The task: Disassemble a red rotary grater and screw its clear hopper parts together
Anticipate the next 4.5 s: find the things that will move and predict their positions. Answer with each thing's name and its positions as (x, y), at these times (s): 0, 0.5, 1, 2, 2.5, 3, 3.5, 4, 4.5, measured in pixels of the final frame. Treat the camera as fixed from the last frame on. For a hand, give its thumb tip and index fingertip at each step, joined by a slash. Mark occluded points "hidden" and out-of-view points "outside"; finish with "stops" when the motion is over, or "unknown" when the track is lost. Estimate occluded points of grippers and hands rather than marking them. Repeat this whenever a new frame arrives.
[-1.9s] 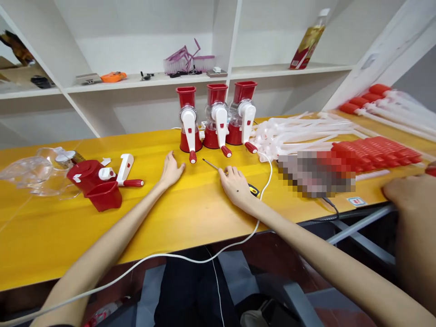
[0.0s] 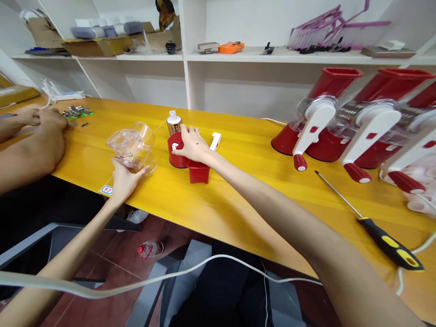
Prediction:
clear plastic grater housing: (132, 148) (137, 143) (132, 146) (121, 154) (121, 154) (125, 153) stops
red grater base: (178, 150) (179, 149) (177, 150) (158, 172) (163, 171) stops
red food pusher: (199, 172) (199, 172) (199, 172) (199, 172) (196, 171) (195, 166) (179, 153) stops
right hand: (173, 148)/(180, 131) (175, 147)/(182, 133) (172, 148)/(180, 134) (147, 174)/(158, 154) (188, 175)/(189, 152) (194, 175)/(197, 160) (178, 161)/(183, 145) (175, 160)/(180, 148) (180, 154)/(186, 139)

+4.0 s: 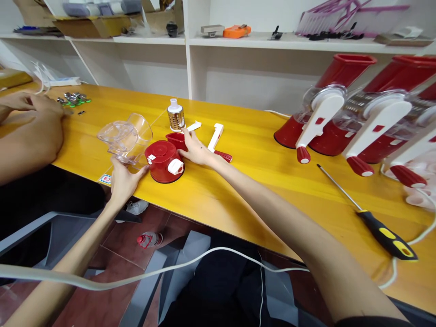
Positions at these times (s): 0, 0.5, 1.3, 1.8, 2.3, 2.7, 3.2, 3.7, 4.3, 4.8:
clear plastic grater housing: (125, 140) (126, 141) (135, 141) stops
white crank with red grip: (215, 141) (215, 141) (217, 149) (197, 163) (198, 162) (196, 163) (194, 164) (193, 164) stops
metal grater drum: (176, 116) (176, 116) (176, 116) (176, 116) (175, 118) (174, 120) (163, 127) (181, 128) stops
left hand: (149, 167)/(125, 159) (149, 167)/(125, 159) (112, 175)/(83, 158) (186, 99)/(175, 85) unknown
right hand: (176, 149)/(180, 138) (181, 143)/(187, 129) (205, 171)/(210, 161) (189, 192)/(193, 176) (189, 195)/(193, 178) (190, 195)/(194, 179) (190, 193)/(196, 177) (190, 192)/(195, 176) (191, 189)/(193, 175) (265, 195)/(273, 181)

